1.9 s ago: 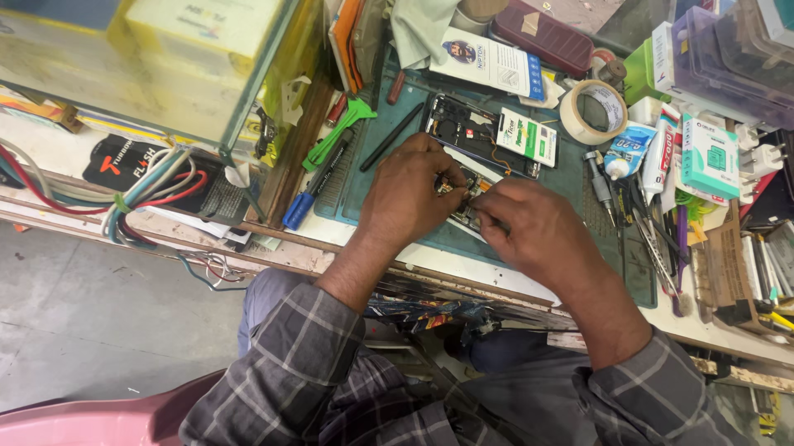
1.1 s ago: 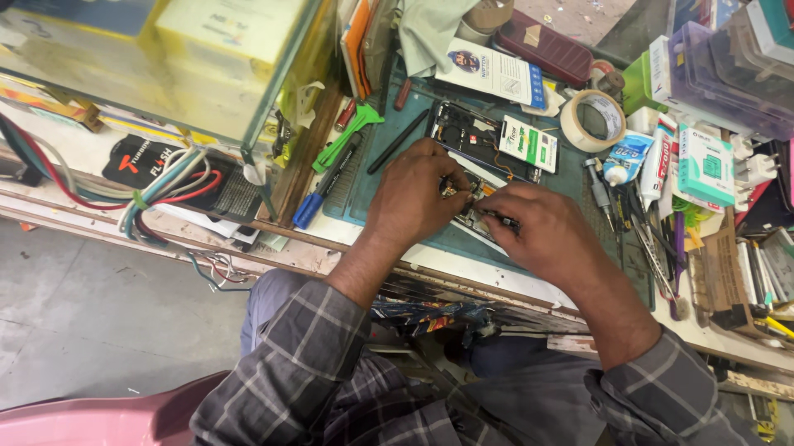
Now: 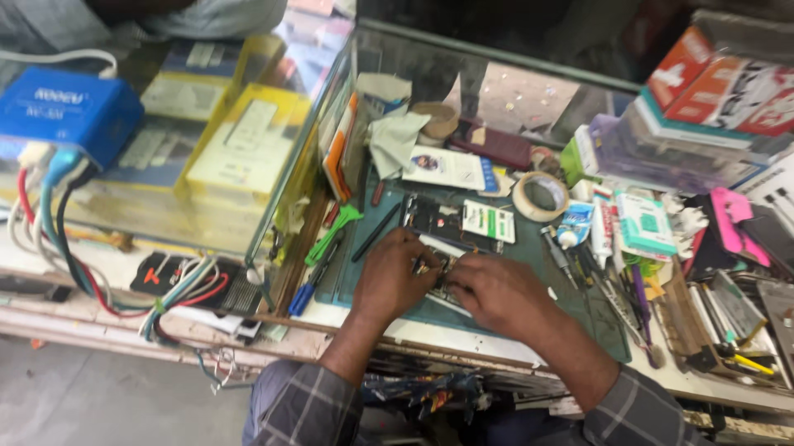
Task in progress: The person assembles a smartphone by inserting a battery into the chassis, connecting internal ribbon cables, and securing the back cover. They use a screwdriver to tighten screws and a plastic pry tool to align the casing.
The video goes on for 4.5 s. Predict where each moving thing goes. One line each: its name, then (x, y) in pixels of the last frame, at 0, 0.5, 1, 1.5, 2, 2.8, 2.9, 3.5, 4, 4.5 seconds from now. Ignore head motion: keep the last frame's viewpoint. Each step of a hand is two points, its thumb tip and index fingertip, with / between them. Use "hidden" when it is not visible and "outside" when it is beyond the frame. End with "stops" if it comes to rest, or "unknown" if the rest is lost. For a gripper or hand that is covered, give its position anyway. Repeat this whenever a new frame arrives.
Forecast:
open smartphone chassis with circuit board: (449, 285) (455, 289) (475, 296) (474, 295) (473, 298) (461, 291) (463, 295) (465, 300) (466, 296) (464, 288)
right hand: (455, 292)/(456, 285) (459, 290)/(459, 283) (459, 279)/(460, 271) (456, 284)/(464, 274) (457, 286)/(465, 277) (444, 279)/(450, 273) (445, 280)/(452, 275) (447, 282)/(452, 277) (451, 277)/(452, 272) (465, 283)/(469, 267)

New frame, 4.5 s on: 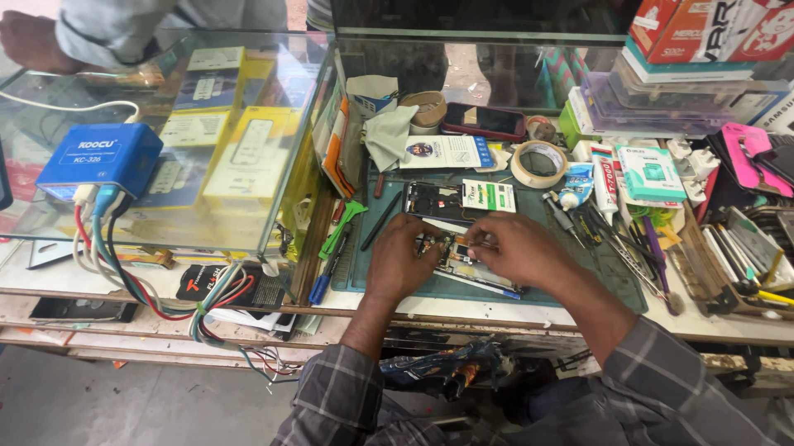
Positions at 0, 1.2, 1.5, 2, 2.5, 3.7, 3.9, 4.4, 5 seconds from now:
open smartphone chassis with circuit board: (469, 260) (466, 261) (467, 250) (504, 258) (511, 324) (526, 343) (520, 342) (507, 346) (499, 346)
left hand: (439, 248)/(436, 236) (433, 272)/(420, 228) (435, 269)/(414, 202) (460, 275)/(448, 243) (500, 307)/(506, 289) (516, 335)/(512, 331) (508, 333)/(514, 314) (501, 329)/(509, 307) (492, 327)/(502, 306)
right hand: (469, 255)/(472, 239) (454, 240)/(468, 235) (461, 237)/(458, 229) (510, 244)/(505, 236) (513, 309)/(507, 289) (524, 330)/(521, 306) (517, 328)/(516, 307) (506, 336)/(505, 309) (500, 333)/(497, 313)

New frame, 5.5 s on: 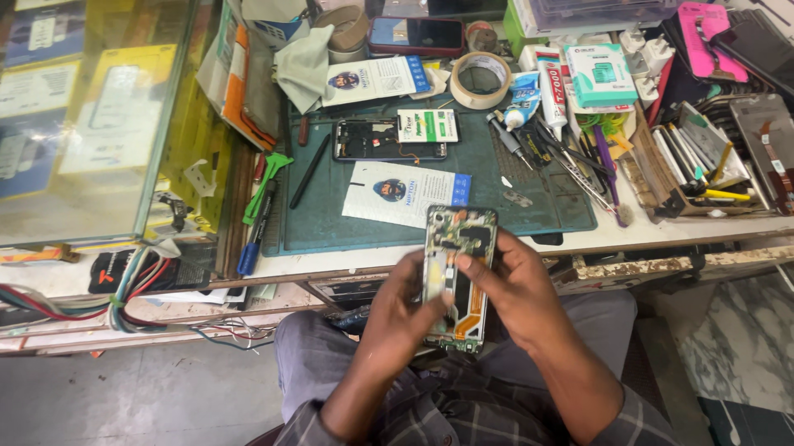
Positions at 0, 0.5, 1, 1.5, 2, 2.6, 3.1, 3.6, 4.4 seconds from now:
open smartphone chassis with circuit board: (457, 279) (458, 283) (467, 291) (453, 294) (453, 299) (458, 297) stops
left hand: (451, 299)/(441, 259) (453, 323)/(442, 277) (461, 329)/(454, 286) (441, 304)/(444, 291) (443, 298)/(448, 293) (448, 296)/(445, 301) (445, 296)/(443, 302) (448, 298)/(447, 302) (455, 311)/(454, 292)
right hand: (460, 261)/(456, 237) (465, 282)/(462, 231) (466, 275)/(469, 233) (461, 288)/(457, 244) (448, 292)/(449, 252) (454, 282)/(454, 258) (455, 281)/(456, 258) (454, 282)/(452, 262) (455, 274)/(455, 251)

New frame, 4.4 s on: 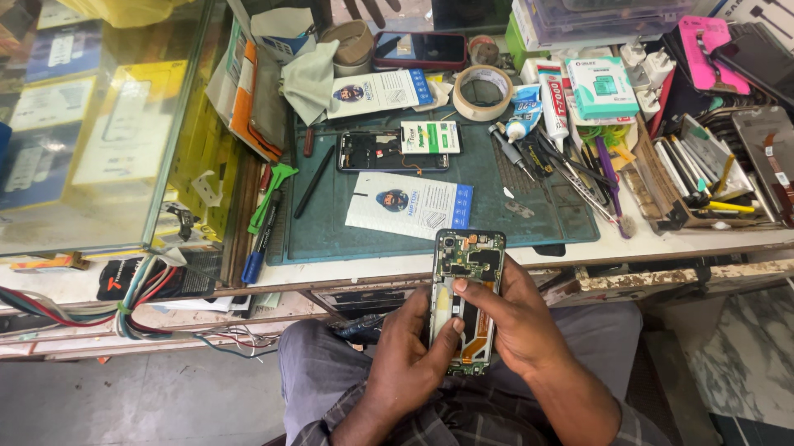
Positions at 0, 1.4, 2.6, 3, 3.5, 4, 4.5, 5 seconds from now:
open smartphone chassis with circuit board: (464, 302) (457, 313) (428, 306) (407, 306) (401, 291) (421, 250) (456, 270) (465, 275)
white and green phone battery: (429, 138) (429, 138) (429, 138) (429, 138) (427, 135) (458, 113) (492, 286) (505, 291)
left hand: (459, 321)/(458, 302) (451, 317)/(454, 301) (416, 309)/(418, 289) (392, 302)/(391, 285) (386, 286)/(383, 268) (405, 248)/(405, 234) (446, 266)/(454, 261) (451, 274)/(459, 264)
right hand: (460, 284)/(460, 261) (451, 296)/(452, 272) (448, 340)/(437, 301) (450, 148)/(447, 125) (442, 156)/(428, 124) (468, 157)/(466, 96) (490, 319)/(499, 259) (497, 328)/(505, 267)

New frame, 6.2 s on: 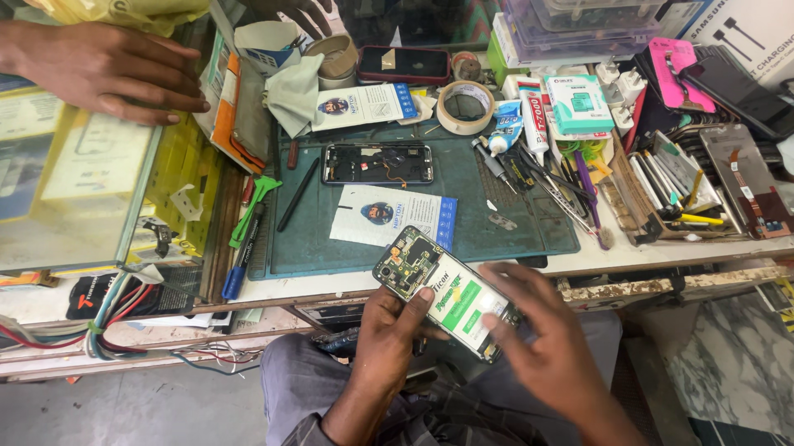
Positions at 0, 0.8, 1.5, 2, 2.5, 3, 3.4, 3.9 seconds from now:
open smartphone chassis with circuit board: (444, 292) (447, 312) (453, 343) (453, 343) (455, 340) (460, 346) stops
white and green phone battery: (463, 304) (455, 329) (455, 357) (454, 359) (455, 357) (459, 364) stops
left hand: (428, 290)/(437, 281) (441, 302)/(443, 275) (453, 312)/(457, 304) (454, 314)/(455, 307) (458, 318)/(455, 307) (462, 324)/(456, 308) (462, 330)/(458, 313) (450, 331)/(460, 311)
right hand: (484, 324)/(482, 274) (491, 318)/(488, 286) (482, 301)/(488, 281) (477, 323)/(489, 289) (478, 323)/(487, 290) (481, 328)/(478, 301) stops

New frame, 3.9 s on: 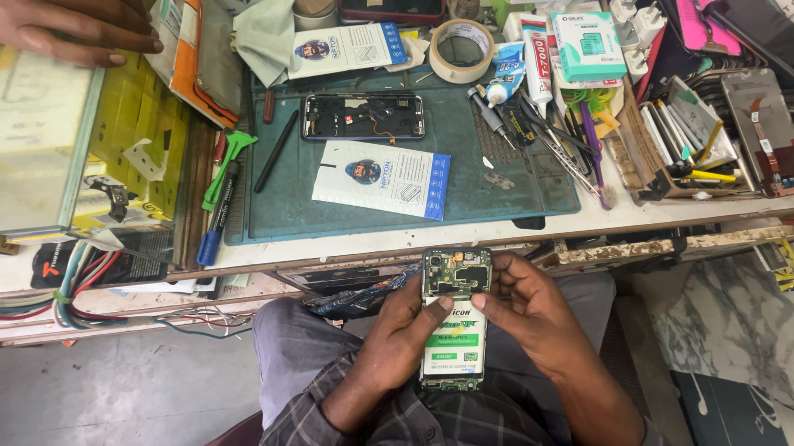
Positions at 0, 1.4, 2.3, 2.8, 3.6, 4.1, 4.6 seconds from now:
open smartphone chassis with circuit board: (455, 318) (455, 323) (430, 275) (437, 259) (465, 263) (451, 281) (485, 262)
white and green phone battery: (454, 337) (455, 340) (433, 299) (448, 279) (480, 279) (469, 303) (495, 277)
left hand: (448, 299)/(458, 278) (452, 313)/(456, 276) (420, 268)/(431, 249) (422, 242)/(434, 229) (401, 242)/(443, 190) (403, 268)/(432, 217) (458, 211)/(449, 179)
right hand: (476, 299)/(473, 272) (467, 293)/(458, 274) (449, 252)/(437, 236) (435, 324)/(467, 232) (482, 321)/(466, 242) (459, 352)/(449, 257) (501, 312)/(497, 257)

